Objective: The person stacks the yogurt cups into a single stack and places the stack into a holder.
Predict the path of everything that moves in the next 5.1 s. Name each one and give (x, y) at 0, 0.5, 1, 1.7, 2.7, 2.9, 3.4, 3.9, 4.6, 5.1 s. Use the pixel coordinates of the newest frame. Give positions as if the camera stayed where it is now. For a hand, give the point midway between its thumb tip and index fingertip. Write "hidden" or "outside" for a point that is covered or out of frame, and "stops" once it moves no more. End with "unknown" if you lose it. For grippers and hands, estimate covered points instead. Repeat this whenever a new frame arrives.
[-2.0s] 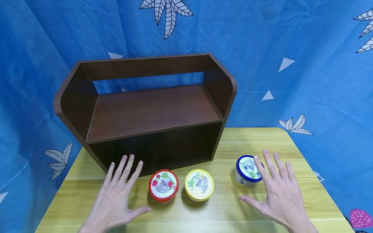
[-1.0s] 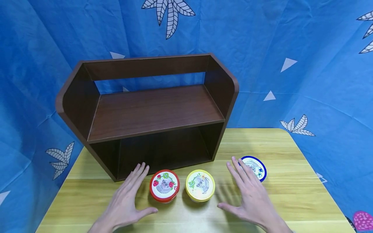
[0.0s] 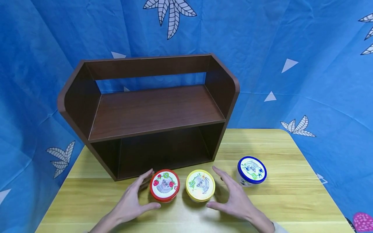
yogurt cup with yellow lid: (200, 186) (200, 186) (200, 186) (200, 186) (206, 177) (208, 172) (205, 167) (195, 166) (179, 167) (172, 170)
right hand: (210, 184) (205, 185) (204, 185) (204, 186) (211, 177) (213, 173) (211, 167) (200, 166) (185, 166) (179, 168)

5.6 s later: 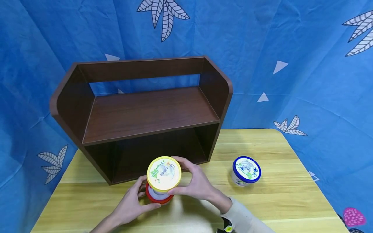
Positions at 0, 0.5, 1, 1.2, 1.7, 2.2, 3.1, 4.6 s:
right hand: (171, 173) (168, 175) (168, 174) (168, 174) (171, 174) (186, 172) (222, 168) (257, 164)

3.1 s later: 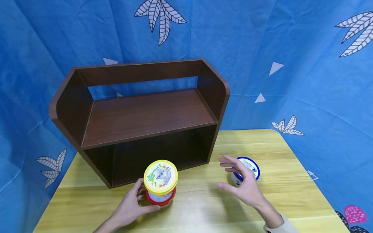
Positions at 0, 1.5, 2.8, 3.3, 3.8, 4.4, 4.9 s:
yogurt cup with blue lid: (246, 171) (246, 171) (246, 171) (245, 172) (245, 173) (241, 172) (233, 170)
right hand: (221, 168) (256, 163) (251, 171) (251, 171) (250, 171) (247, 170) (239, 169)

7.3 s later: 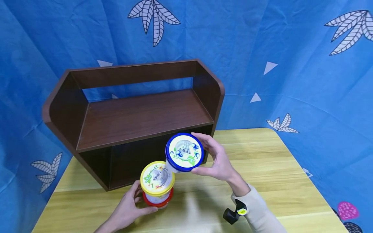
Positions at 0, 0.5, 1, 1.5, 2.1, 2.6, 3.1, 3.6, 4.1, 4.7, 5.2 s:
yogurt cup with blue lid: (184, 153) (172, 155) (164, 162) (160, 166) (158, 165) stops
right hand: (193, 149) (182, 150) (174, 156) (170, 159) (167, 158) (165, 157) (166, 156) (181, 153) (201, 144) (219, 127) (224, 111)

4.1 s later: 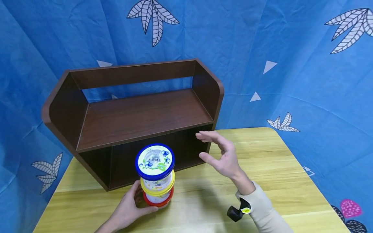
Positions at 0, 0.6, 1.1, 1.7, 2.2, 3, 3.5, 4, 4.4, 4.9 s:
yogurt cup with red lid: (158, 199) (158, 199) (158, 199) (158, 200) (158, 200) (159, 199) (160, 199) (164, 194) (167, 189) (170, 180)
yogurt cup with yellow lid: (158, 186) (158, 186) (158, 186) (158, 186) (158, 186) (158, 186) (160, 185) (164, 179) (168, 172) (171, 162)
yogurt cup with blue lid: (155, 165) (155, 165) (155, 165) (155, 165) (155, 165) (156, 165) (158, 165) (162, 157) (167, 147) (171, 133)
left hand: (156, 191) (156, 191) (156, 191) (156, 192) (157, 191) (158, 190) (159, 190) (163, 185) (165, 180) (167, 172)
right hand: (200, 142) (218, 125) (223, 108) (221, 94) (218, 89) stops

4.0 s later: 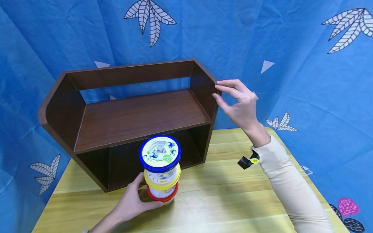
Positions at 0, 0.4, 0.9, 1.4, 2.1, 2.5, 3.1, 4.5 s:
yogurt cup with red lid: (162, 195) (165, 189) (167, 181) (166, 170) (164, 151) (163, 137) (161, 121) (158, 110)
yogurt cup with yellow lid: (162, 180) (166, 173) (169, 163) (167, 149) (165, 126) (163, 109) (159, 91) (157, 82)
yogurt cup with blue lid: (160, 157) (165, 148) (168, 134) (167, 115) (165, 82) (162, 63) (156, 49) (154, 44)
left hand: (161, 185) (163, 181) (165, 173) (162, 161) (159, 141) (157, 126) (156, 112) (153, 101)

